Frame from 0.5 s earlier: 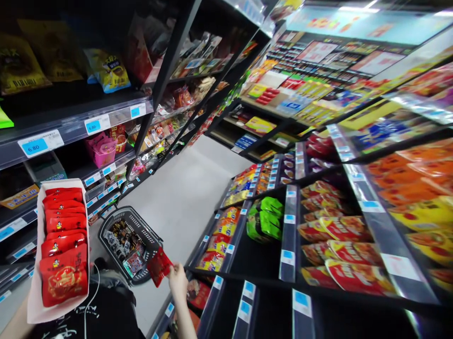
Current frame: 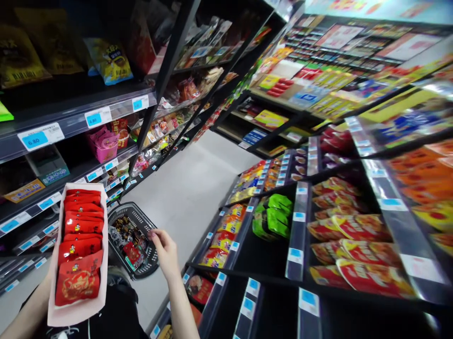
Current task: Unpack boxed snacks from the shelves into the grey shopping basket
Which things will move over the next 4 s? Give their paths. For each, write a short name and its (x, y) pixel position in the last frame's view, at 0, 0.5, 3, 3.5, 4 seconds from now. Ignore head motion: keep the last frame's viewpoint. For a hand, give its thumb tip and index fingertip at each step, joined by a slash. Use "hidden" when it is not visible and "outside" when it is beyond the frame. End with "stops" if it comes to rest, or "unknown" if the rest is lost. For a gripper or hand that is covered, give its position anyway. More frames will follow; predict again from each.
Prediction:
white and red carton of snack packets: (75, 251) (86, 259) hidden hidden (74, 250)
red snack packet: (73, 279) (80, 291) (143, 235) hidden hidden
right hand: (152, 234)/(149, 234) (90, 268)/(92, 265) (157, 221)/(157, 228) (147, 220)/(146, 225) (79, 253)/(75, 242)

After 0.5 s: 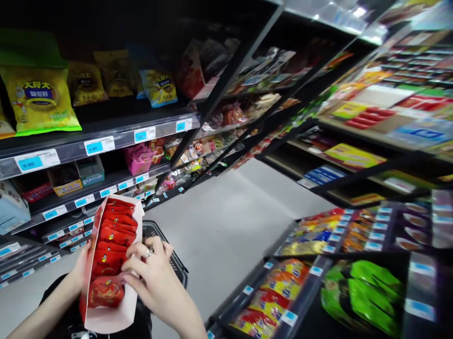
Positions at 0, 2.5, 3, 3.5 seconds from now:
white and red carton of snack packets: (113, 262) hidden hidden (103, 250)
red snack packet: (105, 291) (169, 257) hidden hidden
right hand: (122, 271)/(124, 269) (188, 246)/(186, 253) (176, 241)/(173, 247) (110, 253)/(109, 242)

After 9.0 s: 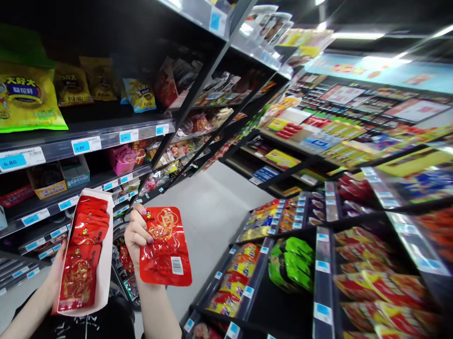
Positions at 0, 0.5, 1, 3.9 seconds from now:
white and red carton of snack packets: (85, 252) (83, 249) hidden (94, 255)
red snack packet: (164, 246) (147, 253) hidden hidden
right hand: (152, 210)/(147, 216) (156, 231)/(158, 240) (105, 249)/(103, 246) (108, 239)/(105, 232)

